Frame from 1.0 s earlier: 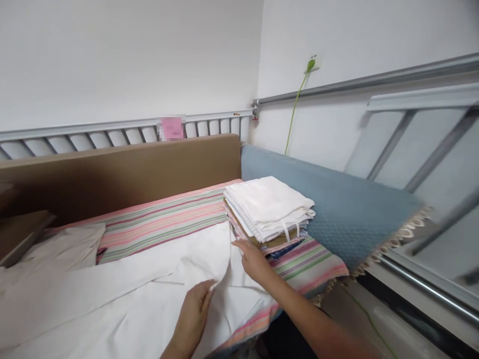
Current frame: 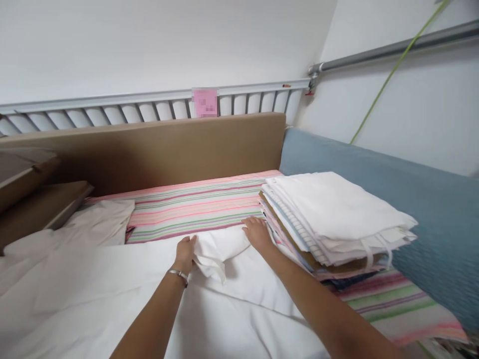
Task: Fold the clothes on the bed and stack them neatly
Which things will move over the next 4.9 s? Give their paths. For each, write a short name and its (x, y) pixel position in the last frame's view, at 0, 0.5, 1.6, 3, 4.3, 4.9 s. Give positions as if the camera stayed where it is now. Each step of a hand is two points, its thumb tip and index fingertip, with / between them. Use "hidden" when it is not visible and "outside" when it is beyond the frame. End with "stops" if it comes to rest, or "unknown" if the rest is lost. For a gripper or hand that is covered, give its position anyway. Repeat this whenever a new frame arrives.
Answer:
white collared shirt: (161, 299) (146, 315) (150, 307) (182, 283) (195, 296) (187, 286)
left hand: (197, 236)/(196, 238) (232, 298)/(224, 297) (201, 272)/(195, 255) outside/(21, 342) outside outside
right hand: (245, 227)/(241, 222) (229, 246)/(226, 234) (241, 235)/(236, 229) (61, 321)/(65, 307) (28, 325)/(42, 308) (43, 298)/(48, 306)

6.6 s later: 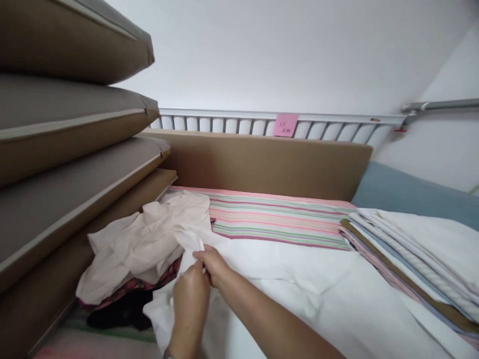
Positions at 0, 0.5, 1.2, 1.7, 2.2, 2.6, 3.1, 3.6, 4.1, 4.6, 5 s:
white collared shirt: (288, 297) (339, 317) (326, 331) (326, 334) (328, 328) (327, 320) (316, 315) (322, 321) (329, 322) (316, 306) (318, 301)
left hand: (200, 271)/(203, 267) (302, 311)/(305, 294) (247, 276)/(245, 260) (254, 298)/(251, 276) (250, 332)/(244, 305) (268, 292)/(273, 280) (260, 277)/(255, 273) (256, 274)/(251, 273) (273, 262)/(271, 284) (303, 316)/(297, 289) (314, 307)/(302, 282)
right hand: (192, 256)/(192, 250) (272, 269)/(267, 260) (307, 294)/(304, 274) (337, 327)/(317, 299) (316, 349)/(298, 318) outside/(318, 348) (283, 347)/(276, 307) outside/(264, 350) (292, 339)/(285, 300) (382, 339)/(366, 308) outside/(478, 357)

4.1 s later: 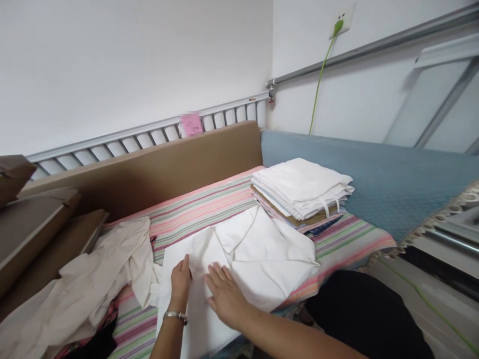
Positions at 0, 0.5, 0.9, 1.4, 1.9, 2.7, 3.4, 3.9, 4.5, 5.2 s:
white collared shirt: (232, 271) (226, 266) (230, 261) (213, 275) (203, 287) (205, 291) (232, 278) (238, 277) (235, 279) (235, 279)
left hand: (189, 254)/(194, 270) (223, 277)/(220, 259) (228, 266)/(223, 252) (235, 266)/(228, 253) (156, 328)/(180, 325) (162, 320)/(160, 322) (169, 246)/(167, 242) (180, 295)/(185, 299) (182, 272)/(187, 279) (181, 292)/(185, 300)
right hand: (205, 301)/(203, 276) (255, 263)/(249, 249) (308, 238)/(306, 239) (254, 235)/(252, 238) (175, 335)/(173, 328) (218, 239)/(219, 240) (276, 271)/(275, 274) (275, 240)/(271, 242) (253, 228)/(252, 227) (257, 239)/(255, 229)

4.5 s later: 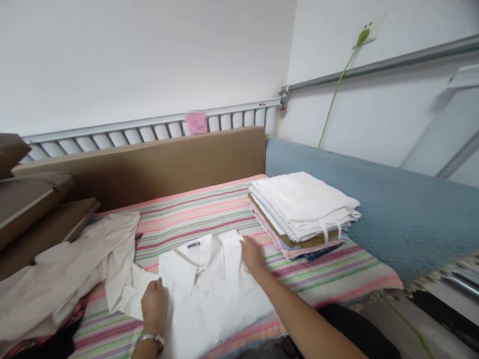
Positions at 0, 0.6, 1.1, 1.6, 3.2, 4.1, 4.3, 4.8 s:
left hand: (159, 278)/(162, 286) (152, 301)/(155, 310) (159, 300)/(160, 311) (163, 294)/(165, 303) (156, 274)/(158, 286) stops
right hand: (242, 241)/(241, 239) (244, 254)/(243, 242) (245, 247)/(244, 249) (245, 248)/(245, 247) (242, 243)/(242, 244) (234, 236)/(236, 232) (236, 243)/(234, 242) (237, 234)/(239, 241)

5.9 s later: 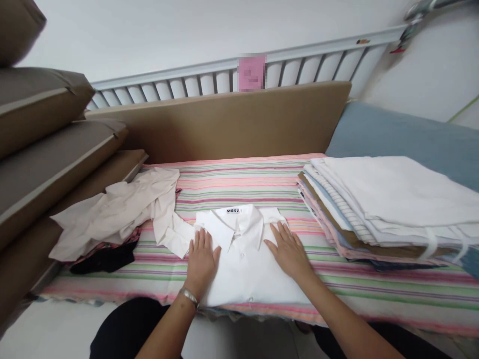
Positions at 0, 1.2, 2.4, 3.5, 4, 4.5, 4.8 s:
left hand: (217, 247)/(209, 233) (196, 291)/(194, 305) (189, 299)/(188, 305) (199, 269)/(196, 275) (192, 255)/(188, 256) unknown
right hand: (267, 240)/(272, 224) (290, 270)/(287, 253) (290, 269)/(286, 253) (290, 268)/(286, 253) (297, 261)/(289, 247) (282, 218)/(279, 209) (284, 219)/(277, 212)

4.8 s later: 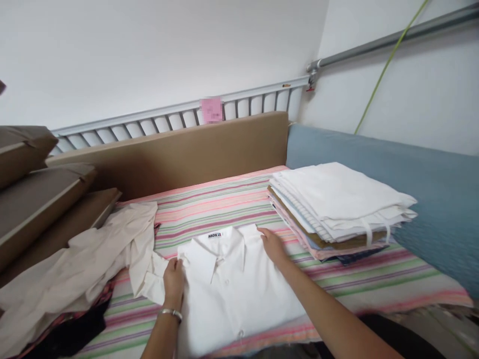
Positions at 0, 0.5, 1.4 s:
left hand: (183, 259)/(184, 262) (192, 268)/(186, 258) (203, 275)/(193, 263)
right hand: (264, 236)/(257, 229) (255, 230)/(256, 225) (247, 249)/(245, 237)

